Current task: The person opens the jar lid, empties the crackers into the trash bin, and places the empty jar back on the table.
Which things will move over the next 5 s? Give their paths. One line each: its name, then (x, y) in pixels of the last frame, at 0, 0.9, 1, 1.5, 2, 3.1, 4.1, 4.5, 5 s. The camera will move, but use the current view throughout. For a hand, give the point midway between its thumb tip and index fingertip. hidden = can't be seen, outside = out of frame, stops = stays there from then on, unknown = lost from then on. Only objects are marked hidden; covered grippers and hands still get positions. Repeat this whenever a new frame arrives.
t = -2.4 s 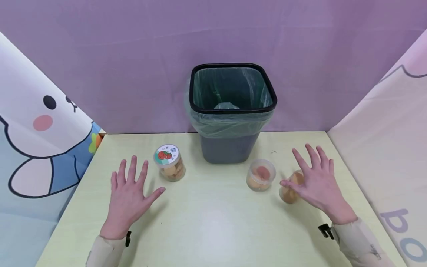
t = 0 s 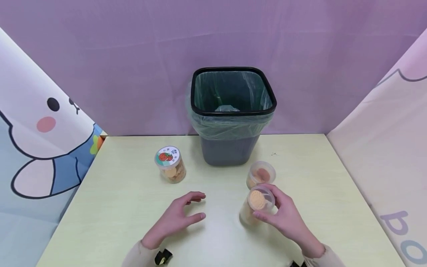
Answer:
tall clear plastic jar: (256, 207) (232, 211) (230, 212) (229, 212) (227, 211) (227, 208) (228, 208) (227, 215) (224, 204)
clear round jar lid: (261, 200) (234, 202) (233, 204) (232, 204) (229, 202) (229, 198) (230, 198) (229, 204) (225, 194)
bunch of round crackers: (255, 205) (229, 208) (228, 210) (227, 210) (225, 208) (224, 207) (225, 207) (225, 214) (221, 203)
left hand: (204, 205) (230, 218) (231, 218) (232, 218) (229, 216) (229, 217) (229, 217) (229, 221) (226, 211)
right hand: (254, 200) (227, 204) (225, 207) (223, 208) (222, 201) (226, 194) (224, 199) (227, 197) (224, 195)

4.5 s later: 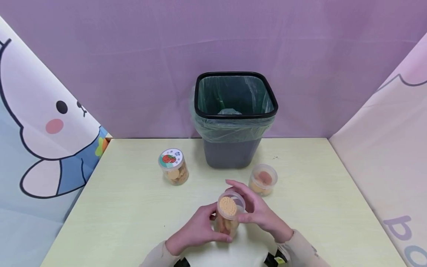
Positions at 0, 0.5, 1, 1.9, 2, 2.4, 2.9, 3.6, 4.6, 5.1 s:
tall clear plastic jar: (229, 216) (226, 205) (228, 213) (228, 215) (228, 211) (226, 203) (226, 211) (223, 210) (214, 207) (213, 207)
clear round jar lid: (231, 205) (227, 195) (229, 201) (229, 202) (229, 199) (228, 193) (230, 195) (246, 189) (295, 175) (292, 185)
bunch of round crackers: (227, 215) (223, 204) (225, 212) (227, 214) (226, 211) (224, 203) (225, 210) (222, 209) (213, 205) (212, 205)
left hand: (231, 223) (228, 213) (230, 221) (230, 223) (230, 220) (227, 213) (229, 220) (226, 218) (217, 215) (216, 215)
right hand: (229, 198) (226, 196) (228, 199) (228, 199) (229, 196) (226, 193) (229, 194) (245, 187) (295, 174) (292, 181)

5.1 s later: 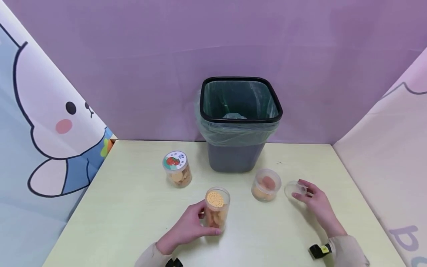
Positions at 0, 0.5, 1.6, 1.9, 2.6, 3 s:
right hand: (295, 187) (294, 190) (295, 163) (292, 149) (274, 109) (268, 98)

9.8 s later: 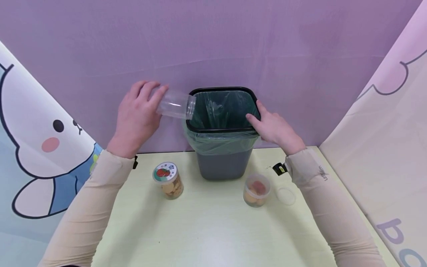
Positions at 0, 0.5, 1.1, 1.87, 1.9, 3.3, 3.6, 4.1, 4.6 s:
tall clear plastic jar: (172, 104) (169, 110) (167, 117) (168, 126) (168, 127) (143, 145) (142, 154) (145, 164) (144, 171)
left hand: (162, 97) (156, 107) (158, 121) (164, 135) (165, 135) (145, 150) (144, 156) (147, 168) (147, 174)

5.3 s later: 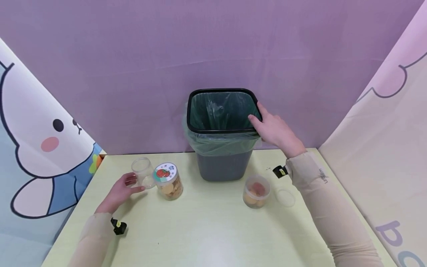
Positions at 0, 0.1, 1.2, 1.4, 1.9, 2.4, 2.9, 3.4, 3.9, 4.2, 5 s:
cracker jar with tomato-label lid: (168, 181) (168, 181) (168, 181) (168, 181) (169, 181) (168, 180) (171, 181) (179, 186) (192, 193) (200, 199) (214, 208)
left hand: (138, 180) (137, 183) (163, 187) (166, 186) (168, 185) (168, 185) (172, 185) (179, 190) (192, 197) (199, 203) (213, 213)
right hand: (252, 108) (252, 108) (252, 108) (252, 107) (254, 108) (259, 114) (261, 132) (250, 155) (236, 170) (225, 180) (211, 197)

